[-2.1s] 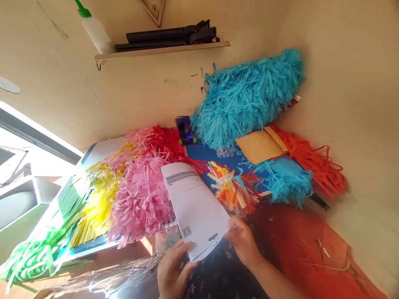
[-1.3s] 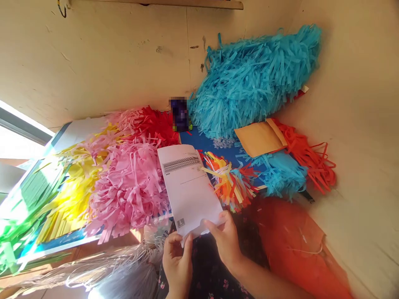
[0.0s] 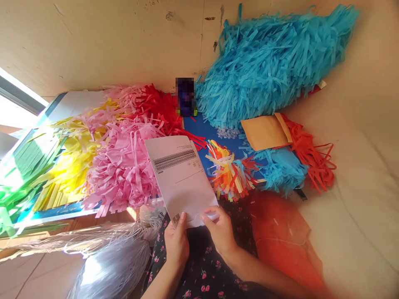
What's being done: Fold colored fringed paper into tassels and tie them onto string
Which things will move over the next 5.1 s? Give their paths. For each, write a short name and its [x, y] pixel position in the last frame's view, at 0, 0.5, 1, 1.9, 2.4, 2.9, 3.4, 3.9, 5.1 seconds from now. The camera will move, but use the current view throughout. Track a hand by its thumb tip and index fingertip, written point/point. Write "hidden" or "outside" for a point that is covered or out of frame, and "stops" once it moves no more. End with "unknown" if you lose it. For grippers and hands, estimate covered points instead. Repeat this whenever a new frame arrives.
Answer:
white printed tassel garland package: [181, 179] [181, 179] [183, 178] [178, 183] [154, 169] [160, 168] [183, 199] [216, 244] [221, 229]
left hand: [185, 213]/[188, 213] [192, 216]/[191, 213] [190, 216]/[190, 213] [184, 228]/[184, 222] [183, 219]/[176, 209] [181, 218]/[179, 208] unknown
right hand: [203, 215]/[203, 214] [201, 215]/[204, 215] [200, 216]/[204, 216] [212, 218]/[203, 210] [207, 231]/[210, 204] [219, 237]/[223, 221] [269, 262]/[272, 243] [224, 178]/[220, 191] [216, 193]/[220, 203]

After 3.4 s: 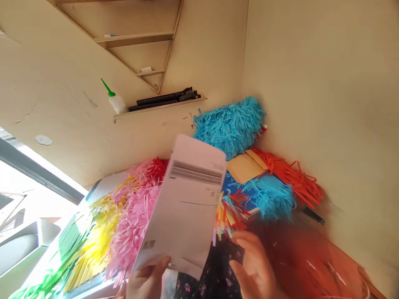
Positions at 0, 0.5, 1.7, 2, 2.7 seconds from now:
white printed tassel garland package: [181, 234] [204, 262] [210, 253] [214, 254] [211, 259]
right hand: [234, 261]/[233, 246] [201, 209]/[205, 221] [202, 224]/[208, 233] [207, 221]/[219, 231] [201, 233]/[208, 246]

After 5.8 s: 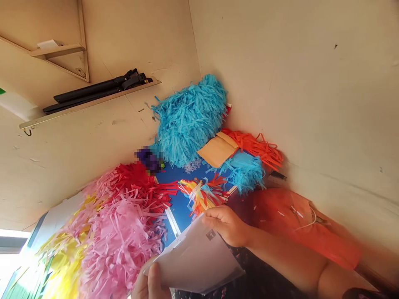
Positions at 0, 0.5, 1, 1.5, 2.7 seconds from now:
white printed tassel garland package: [196, 257] [197, 258] [198, 259] [201, 261] [197, 274]
right hand: [202, 219]/[218, 227] [198, 224]/[210, 230] [200, 225]/[208, 232] [200, 228]/[211, 234] [189, 239]/[210, 245]

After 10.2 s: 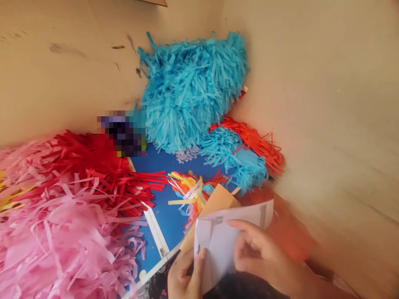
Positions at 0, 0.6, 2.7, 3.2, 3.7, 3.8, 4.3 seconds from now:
white printed tassel garland package: [226, 237] [236, 235] hidden outside [157, 259] [156, 267] [150, 255]
tan paper envelope: [215, 205] [208, 199] [221, 164] [244, 134] stops
multicolored bunch of paper strips: [195, 193] [195, 193] [195, 193] [195, 193] [195, 193] [195, 193] [209, 207]
left hand: [205, 251]/[207, 256] [217, 261]/[215, 274] unknown
right hand: [236, 264]/[228, 230] [229, 258]/[226, 235] [265, 146]/[256, 150] outside/[216, 281] [199, 255]/[185, 214] [193, 247]/[178, 217] [179, 222]/[178, 190]

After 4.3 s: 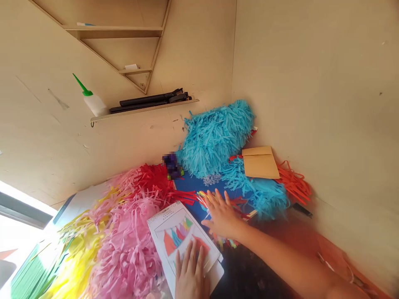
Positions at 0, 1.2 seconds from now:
white printed tassel garland package: [184, 247] [202, 216]
left hand: [195, 275]/[203, 247] [217, 224]/[217, 213]

